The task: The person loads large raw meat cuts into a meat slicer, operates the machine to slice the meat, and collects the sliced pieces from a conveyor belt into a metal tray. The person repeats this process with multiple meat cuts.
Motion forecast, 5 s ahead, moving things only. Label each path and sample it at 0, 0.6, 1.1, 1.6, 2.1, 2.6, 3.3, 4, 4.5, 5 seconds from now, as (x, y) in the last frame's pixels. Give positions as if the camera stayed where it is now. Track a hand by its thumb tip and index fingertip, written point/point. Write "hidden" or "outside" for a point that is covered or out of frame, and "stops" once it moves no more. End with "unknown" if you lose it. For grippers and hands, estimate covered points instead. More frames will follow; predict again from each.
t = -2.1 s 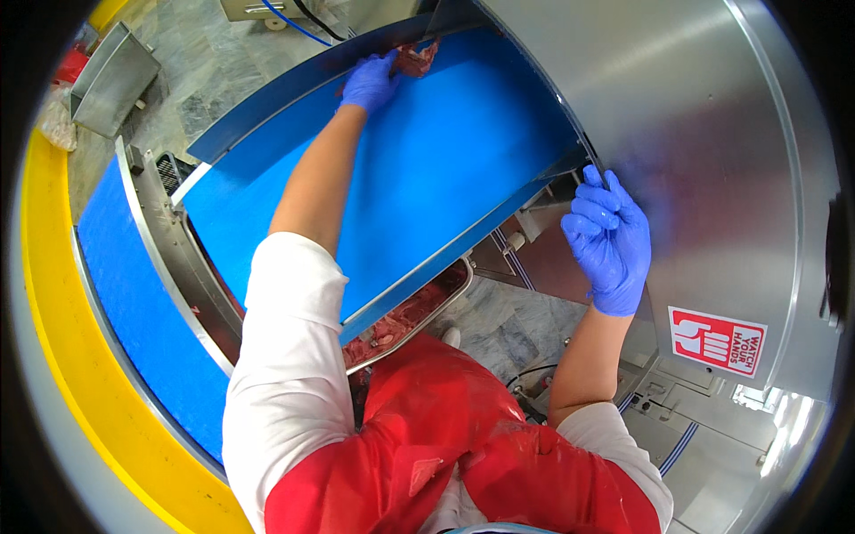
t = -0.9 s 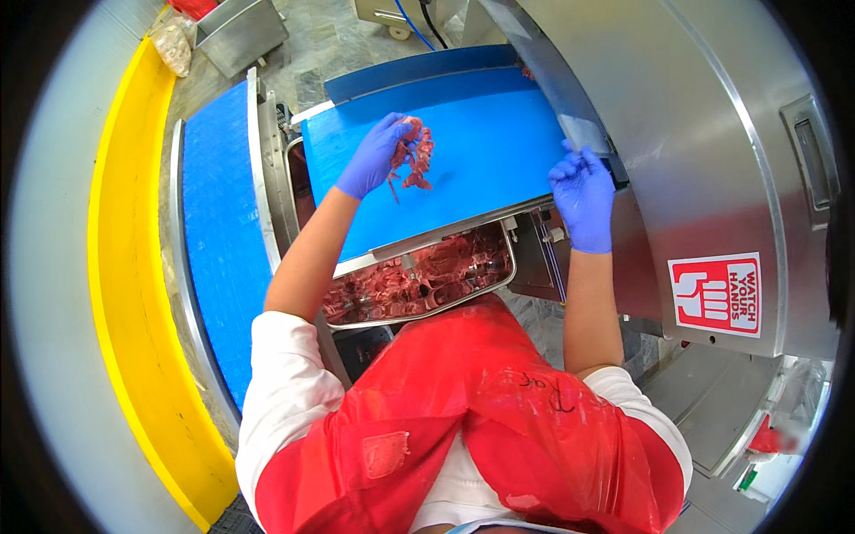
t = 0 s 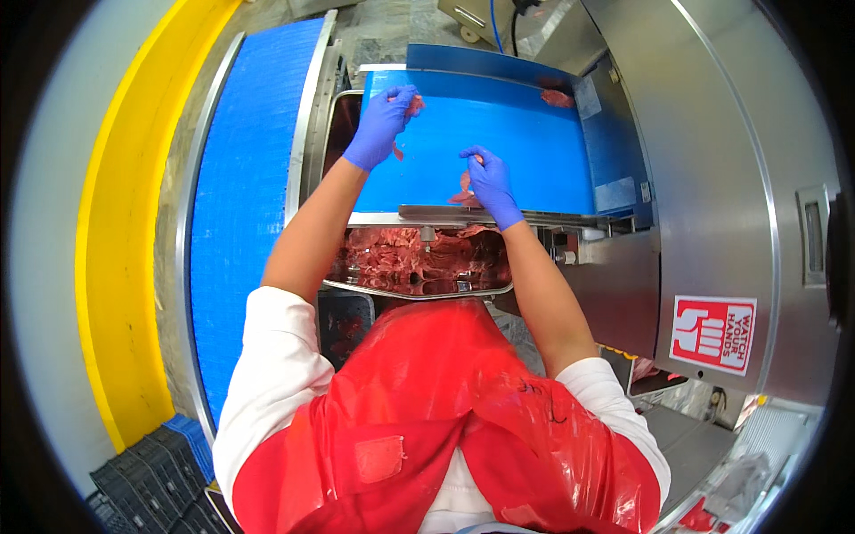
ragged bunch of meat scraps: (468, 187) (453, 183) (428, 181) (428, 181) hidden hidden hidden hidden hidden hidden
small meat chunk: (413, 105) (388, 112) (346, 302) hidden hidden hidden hidden hidden hidden hidden
small oval meat piece: (556, 99) (556, 99) (556, 99) (556, 99) (449, 82) (432, 99) (405, 162) (363, 183) hidden hidden
left hand: (418, 90)/(425, 104) (390, 105)/(399, 103) (347, 297)/(348, 299) (356, 275)/(355, 279) (442, 94)/(441, 77) (427, 105)/(423, 99) (405, 153)/(389, 130) (359, 196)/(359, 171) (384, 293)/(385, 279) (367, 271)/(364, 273)
right hand: (459, 159)/(458, 153) (456, 151)/(450, 149) (476, 172)/(479, 171) (472, 179)/(476, 182) (468, 183)/(472, 189) (466, 185)/(469, 191) (469, 181)/(474, 187) (466, 178)/(474, 186) (464, 180)/(470, 187) (450, 178)/(452, 184)

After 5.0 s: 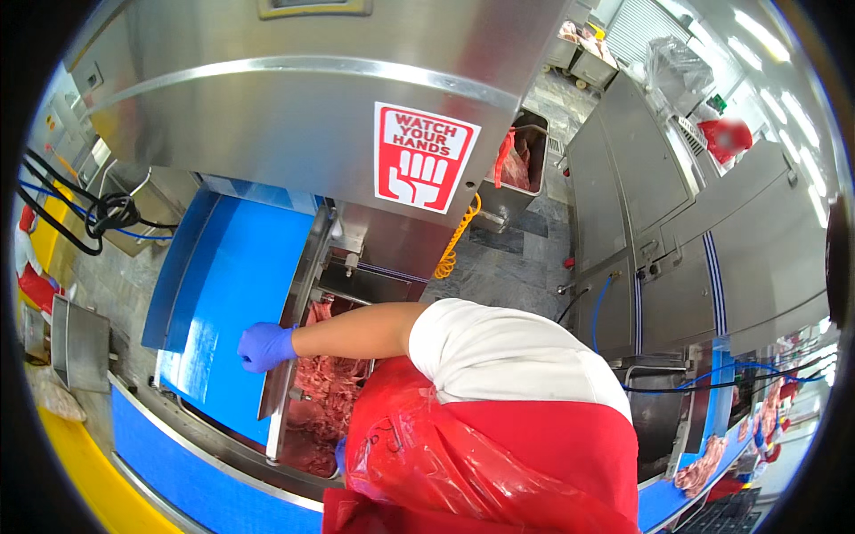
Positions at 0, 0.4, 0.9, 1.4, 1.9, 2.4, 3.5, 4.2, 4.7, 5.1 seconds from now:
sliced meat cut: hidden hidden hidden hidden hidden (173, 287) (173, 287) (173, 287) (183, 297) (197, 319)
meat end piece: hidden hidden hidden hidden hidden hidden hidden (155, 271) (155, 271) (176, 281)
left hand: (340, 430)/(342, 432) (341, 430)/(345, 431) (354, 439)/(357, 437) (354, 435)/(361, 434) (356, 433)/(362, 434) (356, 433)/(360, 433) (266, 357)/(255, 357) (271, 357)/(262, 356) (198, 273)/(183, 265) (218, 272)/(197, 266)
right hand: (250, 365)/(257, 361) (248, 366)/(253, 362) (249, 362)/(258, 358) (249, 358)/(258, 352) (250, 357)/(258, 348) (247, 349)/(252, 344) (263, 276)/(272, 276) (267, 279)/(276, 279) stops

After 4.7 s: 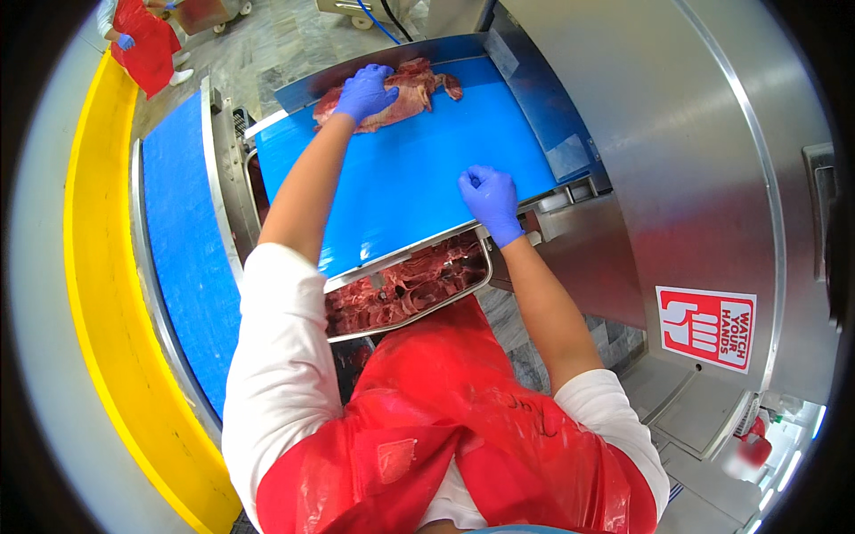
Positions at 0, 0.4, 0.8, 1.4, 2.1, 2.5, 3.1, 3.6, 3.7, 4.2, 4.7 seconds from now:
sliced meat cut: (378, 101) (360, 127) (334, 147) (304, 185) hidden hidden hidden hidden hidden hidden hidden
meat end piece: (414, 67) (419, 98) (410, 132) (247, 337) (243, 335) (310, 353) (349, 361) hidden hidden hidden hidden
small meat trimming: hidden hidden hidden (489, 140) (489, 140) (489, 140) (489, 140) (489, 140) (489, 140) (350, 162) hidden
left hand: (400, 91)/(390, 69) (416, 109)/(398, 82) (399, 135)/(391, 117) (306, 162)/(309, 149) (229, 303)/(242, 281) (332, 363)/(338, 377) (355, 371)/(351, 364) (336, 212)/(331, 197) (344, 174)/(335, 156) (366, 157)/(360, 149) (291, 177)/(288, 163)
right hand: (463, 175)/(468, 183) (461, 178)/(466, 184) (461, 173)/(465, 181) (465, 169)/(466, 174) (468, 174)/(471, 172) (457, 176)/(458, 175) (469, 166)/(474, 166) (465, 168)/(469, 171) (465, 169)/(469, 172) (466, 171)/(470, 178) (462, 174)/(466, 180)

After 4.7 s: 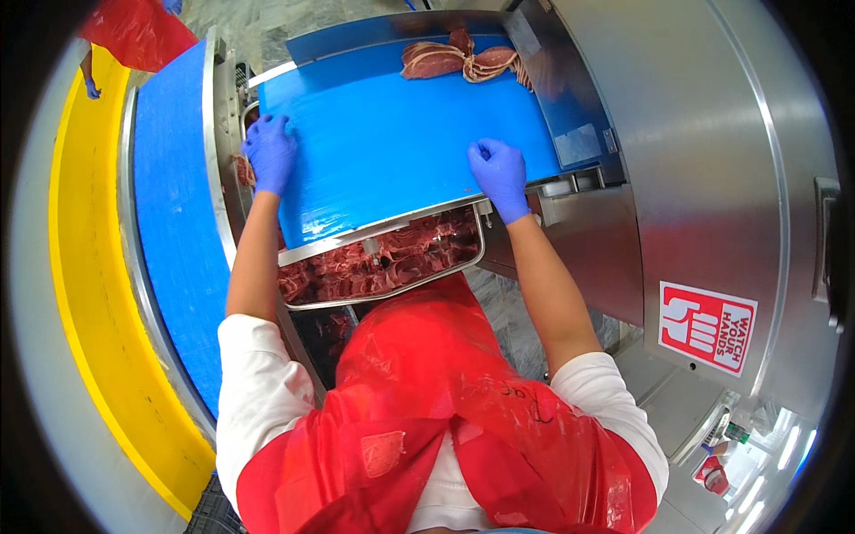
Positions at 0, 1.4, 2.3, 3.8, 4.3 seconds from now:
small bunch of meat slices: (457, 60) (354, 104) (290, 150) hidden hidden
fanned stack of meat slices: (522, 72) (522, 72) (454, 72) (307, 169) (277, 202)
left hand: (291, 132)/(290, 117) (376, 109)/(374, 95) (464, 60)/(447, 32) (301, 164)/(270, 152) (282, 176)/(280, 189)
right hand: (473, 146)/(476, 153) (475, 143)/(477, 148) (471, 149)/(475, 157) (488, 137)/(490, 140) (489, 136)/(490, 138)

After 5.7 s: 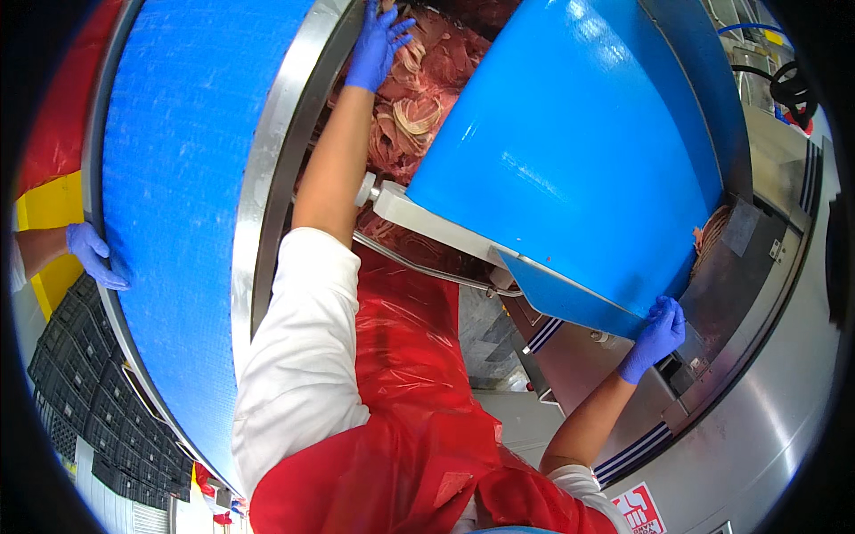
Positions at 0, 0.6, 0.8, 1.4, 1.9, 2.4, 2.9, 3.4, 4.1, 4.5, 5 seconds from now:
fanned stack of meat slices: (421, 93) (417, 103) (403, 102) hidden hidden hidden hidden hidden hidden hidden hidden
large batch of fat-edged meat slices: (711, 234) (711, 234) (711, 234) (711, 234) (711, 234) (711, 234) (675, 135) (665, 122) (618, 68) (561, 83) (490, 90)
left hand: (393, 14)/(386, 1) (439, 65)/(446, 57) (430, 135)/(438, 134) outside (400, 183)/(405, 182) (502, 363)/(510, 343) (657, 142)/(658, 72) (658, 152)/(669, 54) (613, 84)/(598, 3) (534, 88)/outside (438, 105)/(437, 51)
right hand: (669, 301)/(660, 298) (672, 298)/(663, 297) (670, 296)/(660, 295) (660, 296)/(653, 294) (652, 273)/(646, 279) (664, 274)/(652, 274) (666, 278)/(653, 274) (660, 274)/(649, 272) (662, 279)/(653, 274) stops

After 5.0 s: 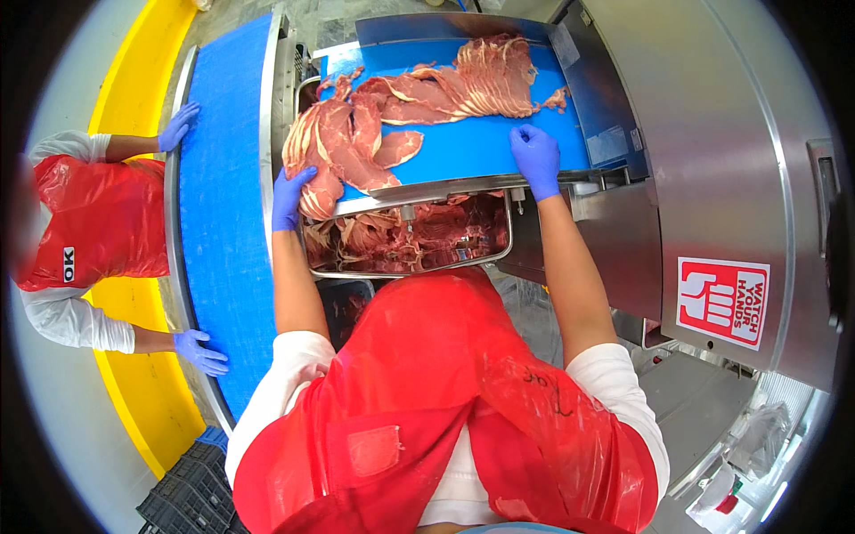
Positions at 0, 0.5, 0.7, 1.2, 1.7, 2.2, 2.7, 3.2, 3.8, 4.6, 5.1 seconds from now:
large batch of fat-edged meat slices: (337, 147) (332, 151) (318, 157) (363, 235) (363, 235) (363, 235) (363, 235) hidden hidden hidden hidden
row of overlapping meat slices: (468, 83) (468, 83) (468, 83) (468, 83) (325, 121) (315, 99) hidden hidden hidden hidden hidden
small clump of fatty meat scraps: hidden hidden hidden hidden hidden (567, 127) (567, 127) (538, 124) (411, 126) stops
wide pile of thin meat slices: hidden hidden hidden hidden (542, 67) (542, 67) (542, 67) (542, 67) (537, 63) (516, 74) (490, 77)
left hand: (316, 167)/(309, 150) (311, 175)/(325, 177) (295, 164)/(311, 171) (307, 113)/(310, 117) (316, 114)/(328, 124) (310, 114)/(320, 123) (362, 106)/(357, 106) (445, 156)/(424, 130) (451, 164)/(429, 141) (453, 169)/(434, 150) (451, 164)/(433, 148)
right hand: (517, 128)/(519, 136) (518, 129)/(521, 137) (517, 130)/(522, 137) (519, 129)/(523, 135) (520, 127)/(527, 134) (519, 129)/(521, 132) (516, 129)/(518, 137) (529, 120)/(545, 115) (535, 95)/(574, 86) (517, 106)/(519, 104) (473, 132)/(474, 107)

